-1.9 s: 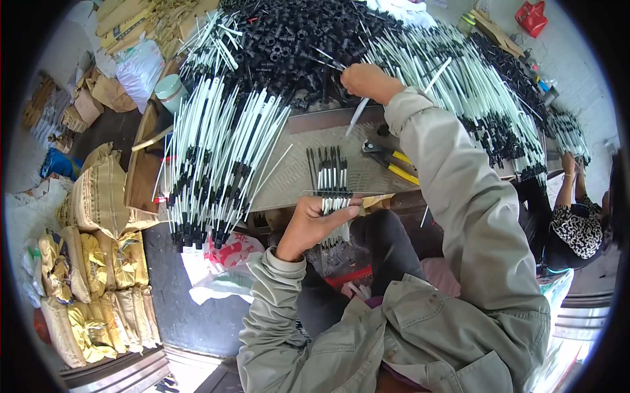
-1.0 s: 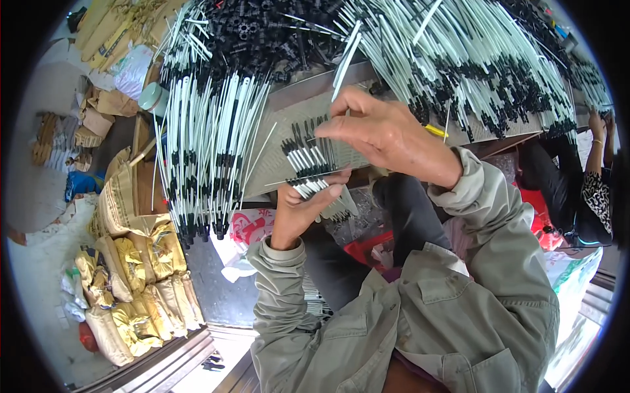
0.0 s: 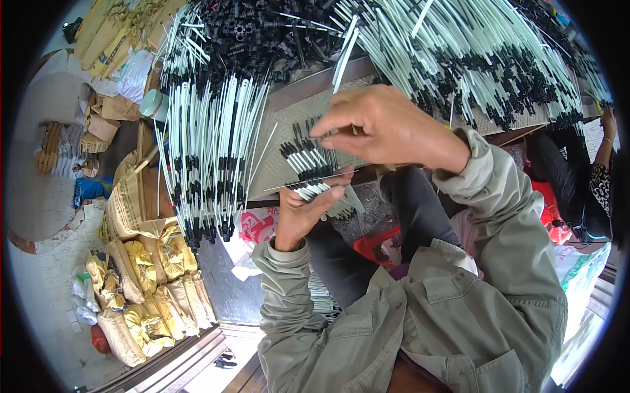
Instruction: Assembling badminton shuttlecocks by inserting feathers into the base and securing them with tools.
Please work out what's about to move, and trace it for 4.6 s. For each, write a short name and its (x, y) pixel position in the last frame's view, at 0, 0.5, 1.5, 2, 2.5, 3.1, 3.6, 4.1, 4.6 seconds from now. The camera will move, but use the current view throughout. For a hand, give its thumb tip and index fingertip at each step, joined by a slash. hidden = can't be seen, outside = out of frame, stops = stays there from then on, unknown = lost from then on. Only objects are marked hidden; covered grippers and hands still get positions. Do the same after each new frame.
thin metal wire: (319, 138) (312, 137) (309, 134) (311, 137) (303, 138) (303, 137) (295, 141) hidden hidden
left hand: (341, 190)/(343, 177) (341, 188)/(345, 175) (344, 188)/(348, 177) (345, 189)/(349, 175) (343, 189)/(347, 175) (345, 192)/(349, 174) (343, 191)/(346, 175) (340, 191)/(344, 175) (331, 192)/(323, 173)
right hand: (336, 137)/(324, 129) (329, 143)/(312, 136) (328, 138)/(310, 130) (324, 138)/(307, 130) (313, 137)/(301, 137) (313, 146)/(304, 138) (304, 147)/(299, 136) (298, 147)/(287, 138) (300, 150)/(286, 144)

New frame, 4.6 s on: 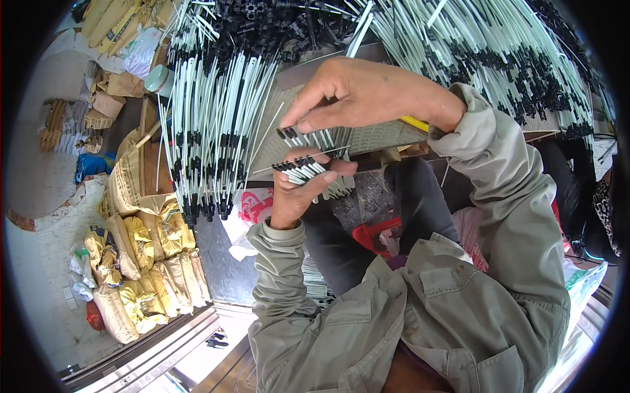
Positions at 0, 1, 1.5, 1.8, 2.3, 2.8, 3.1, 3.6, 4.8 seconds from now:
bundle of white ribs with black tips: (313, 152) (311, 156) (321, 159) (327, 153) (329, 165) (331, 165) (333, 163) stops
thin metal wire: hidden hidden hidden (331, 130) (338, 174) (325, 186) (328, 183) (350, 177) (344, 183)
left hand: (333, 176)/(325, 157) (337, 180)/(342, 153) (346, 185)/(353, 169) (352, 185)/(358, 167) (352, 202)/(360, 190) (323, 238)/(326, 191) (317, 224)/(316, 162) (324, 187)/(345, 138) (324, 187)/(341, 139)
right hand: (303, 131)/(289, 124) (305, 135)/(293, 128) (299, 133)/(299, 127) (349, 104)/(327, 102) (342, 165)/(311, 148) (327, 144)/(309, 123) (324, 136)/(309, 115) (324, 22)/(331, 23) (353, 25)/(353, 24)

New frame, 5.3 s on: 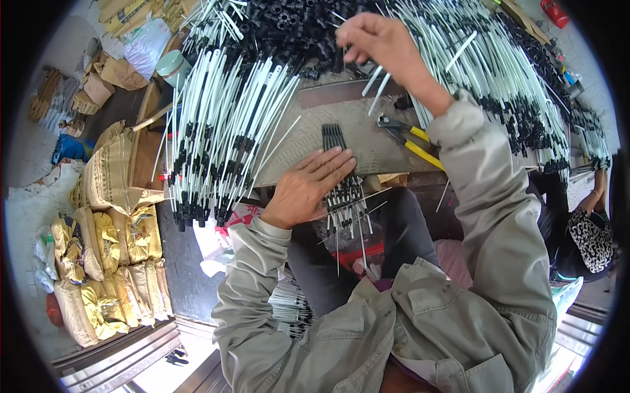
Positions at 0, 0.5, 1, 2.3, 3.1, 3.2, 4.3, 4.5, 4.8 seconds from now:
thin metal wire: (345, 49) (345, 90) (345, 126) (336, 123) hidden hidden hidden hidden hidden
left hand: (324, 203)/(354, 160) (331, 206)/(352, 159) (321, 201)/(355, 160) (339, 234)/(357, 159) (334, 220)/(354, 158) (344, 230)/(356, 156) (354, 196)/(351, 161) (352, 191)/(344, 157) (360, 200)/(344, 155)
right hand: (342, 40)/(340, 44) (365, 132)/(360, 127) (373, 130)/(359, 124) (360, 123)/(351, 114) (375, 225)/(372, 220) (370, 232)/(367, 227) (363, 206)/(362, 194) (350, 201)/(338, 190) (359, 195)/(352, 189)

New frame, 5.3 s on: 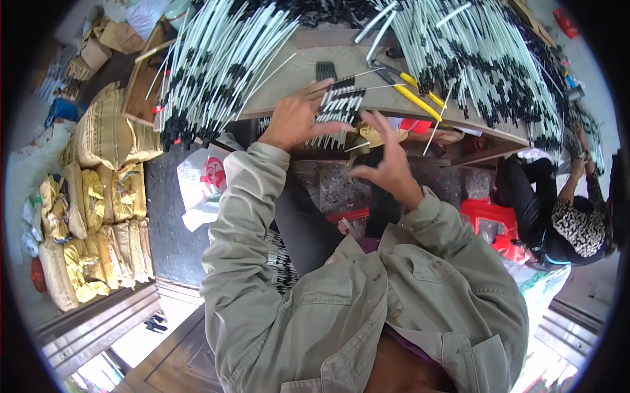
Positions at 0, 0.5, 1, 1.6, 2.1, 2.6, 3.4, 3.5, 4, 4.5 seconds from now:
bundle of white ribs with black tips: (338, 105) (333, 108) (387, 185) (390, 193) (392, 197) (398, 183) (394, 192) (394, 192) (388, 191) (382, 189)
thin metal wire: (354, 76) hidden hidden (394, 165) (396, 170) (393, 152) (395, 158) (400, 155) (382, 159) (375, 158)
black plastic hub: hidden hidden hidden hidden (312, 2) (351, 153) (356, 184) (353, 184) (340, 169) (339, 160)
left hand: (344, 131)/(333, 95) (333, 126)/(339, 99) (392, 206)/(384, 181) (304, 16)/(315, 11) (312, 9)/outside (340, 145)/(343, 136) (346, 156)/(356, 156) (344, 160)/(354, 157) (332, 159)/(345, 152) (328, 156)/(339, 147)
right hand: (352, 167)/(377, 113) (323, 124)/(313, 106) (385, 171)/(377, 167) (381, 191)/(370, 187) (382, 197)/(373, 192) (388, 183)/(378, 180) (387, 185)/(375, 186) (390, 184)/(378, 185) (380, 190)/(368, 185) (373, 191)/(361, 179)

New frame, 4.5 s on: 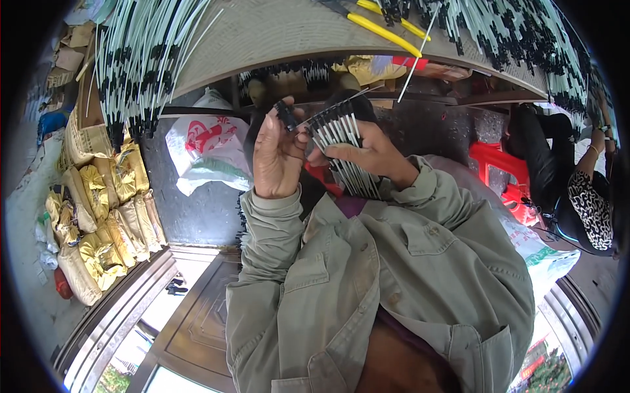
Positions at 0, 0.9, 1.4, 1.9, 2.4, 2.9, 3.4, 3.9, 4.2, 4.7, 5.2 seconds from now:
bundle of white ribs with black tips: (343, 147) (343, 146) (346, 148) (345, 155) (344, 155) (342, 160) (352, 161) (344, 169) (348, 172) (352, 184) (382, 164)
thin metal wire: (330, 109) (328, 107) (331, 111) (326, 120) (330, 119) (326, 122) (337, 132) (317, 136) (330, 151) (335, 171) (367, 164)
black plastic hub: (286, 117) (296, 116) (303, 118) (299, 123) (300, 134) (297, 145) (309, 155) (303, 163) (310, 170) (318, 191) (335, 153)
left hand: (268, 116)/(287, 101) (301, 132)/(286, 106) (314, 139)/(295, 107) (305, 136)/(300, 114) (299, 145)/(295, 122) (290, 159)/(292, 129) (302, 168)/(303, 140) (292, 171)/(302, 145) (297, 179)/(312, 154) (301, 205)/(323, 170) (335, 174)/(326, 128)
right hand: (330, 151)/(315, 137) (329, 150)/(319, 134) (329, 154)/(322, 136) (330, 156)/(323, 129) (327, 152)/(319, 125) (324, 161)/(314, 145) (329, 169)/(324, 144) (325, 169)/(317, 157) (334, 178)/(316, 165) (338, 204)/(322, 187) (349, 182)/(369, 163)

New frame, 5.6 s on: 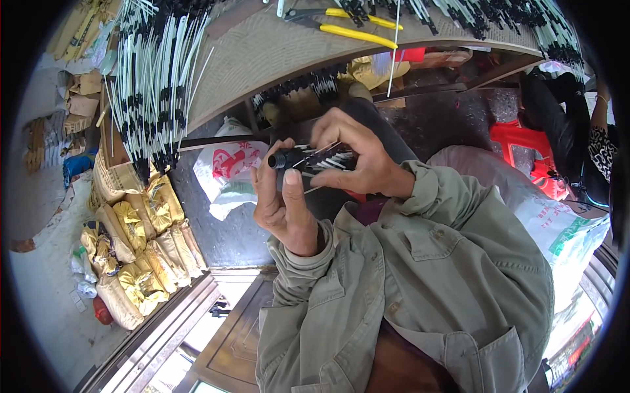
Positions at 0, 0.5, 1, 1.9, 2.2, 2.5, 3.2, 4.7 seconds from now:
bundle of white ribs with black tips: (330, 160) (326, 161) (332, 165) (327, 169) (318, 173) (326, 176) (324, 175) (313, 190)
thin metal wire: (313, 154) (306, 144) (301, 145) (291, 149) (285, 150) (282, 150) (298, 170) hidden
black plastic hub: (285, 160) (286, 160) (286, 159) (272, 171) (271, 173) (273, 173) (284, 185) (254, 207)
left hand: (291, 170)/(284, 147) (288, 169)/(282, 150) (295, 171)/(284, 148) (284, 173)/(276, 152) (281, 178)/(273, 155) (284, 181)/(276, 153) (299, 191)/(291, 157) (273, 186)/(256, 184)
right hand: (316, 181)/(327, 156) (317, 163)/(319, 147) (316, 164)/(311, 152) (328, 198)/(316, 148) (326, 171)/(313, 156) (324, 168)/(306, 154) (332, 185)/(332, 173) (334, 69)/(334, 50)

